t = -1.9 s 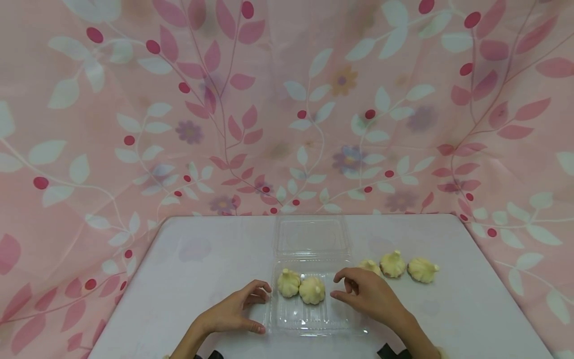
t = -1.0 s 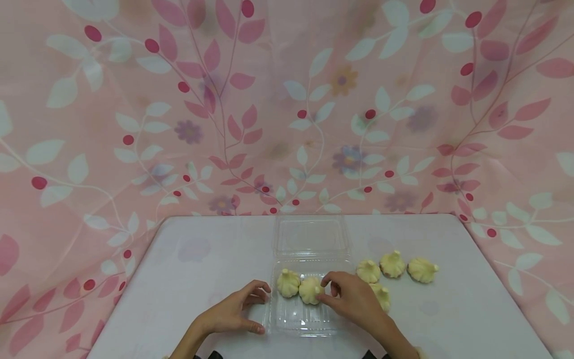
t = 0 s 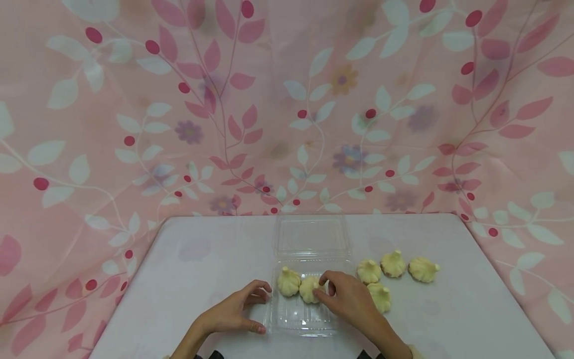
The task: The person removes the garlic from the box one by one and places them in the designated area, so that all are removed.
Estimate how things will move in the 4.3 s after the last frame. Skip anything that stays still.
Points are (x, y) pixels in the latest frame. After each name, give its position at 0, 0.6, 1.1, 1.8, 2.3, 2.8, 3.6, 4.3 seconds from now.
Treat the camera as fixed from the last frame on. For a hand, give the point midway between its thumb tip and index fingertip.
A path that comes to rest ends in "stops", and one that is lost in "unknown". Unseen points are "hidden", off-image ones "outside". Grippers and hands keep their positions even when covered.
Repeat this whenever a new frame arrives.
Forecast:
pale garlic bulb: (310, 289) (310, 289) (315, 292) (325, 290) (335, 285) (349, 279) (371, 271) (385, 269)
right hand: (316, 292) (314, 289) (317, 288) (329, 286) (339, 280) (356, 273) (380, 267) (395, 264)

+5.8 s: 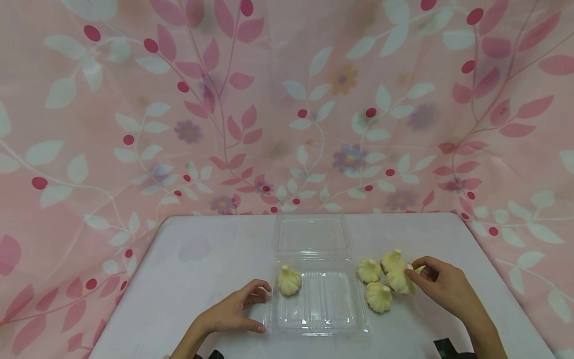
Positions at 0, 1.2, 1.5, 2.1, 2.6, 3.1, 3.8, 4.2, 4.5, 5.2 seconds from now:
pale garlic bulb: (400, 279) (403, 288) (403, 289) (403, 290) (402, 289) (402, 289) (406, 292) stops
right hand: (407, 273) (408, 281) (406, 281) (408, 285) (408, 282) (407, 283) (403, 277) (391, 272) (380, 270) (352, 268)

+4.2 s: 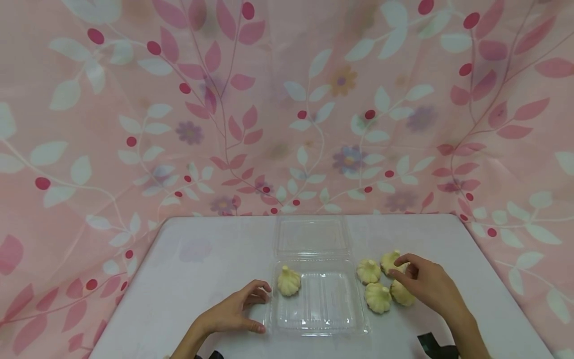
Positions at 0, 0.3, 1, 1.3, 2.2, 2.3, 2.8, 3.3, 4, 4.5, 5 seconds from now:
right hand: (391, 272) (379, 270) (352, 268) (341, 268) (315, 267) (312, 267) (299, 267) (290, 267) (284, 270) stops

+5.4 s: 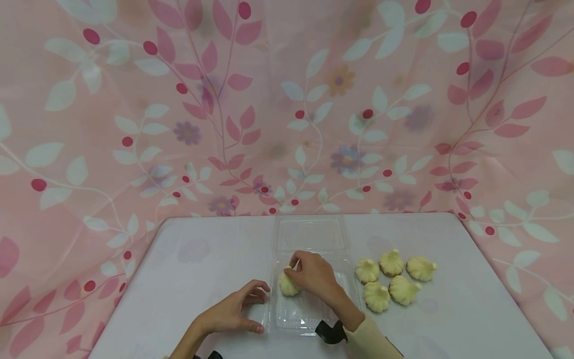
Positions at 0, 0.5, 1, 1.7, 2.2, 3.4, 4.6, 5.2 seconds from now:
pale garlic bulb: (290, 283) (298, 281) (307, 276) (328, 269) (344, 265) (380, 264) (411, 266) (421, 272)
right hand: (286, 272) (295, 268) (307, 265) (329, 258) (348, 255) (386, 252) (421, 253) (431, 260)

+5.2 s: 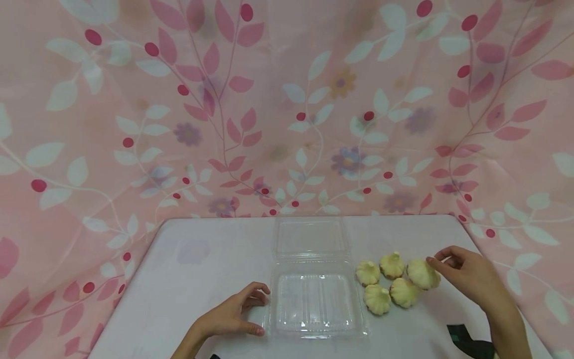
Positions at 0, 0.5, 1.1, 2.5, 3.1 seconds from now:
pale garlic bulb: (422, 274) (428, 279) (434, 283) (431, 295) (430, 295)
right hand: (432, 262) (437, 265) (443, 270) (435, 286) (436, 287)

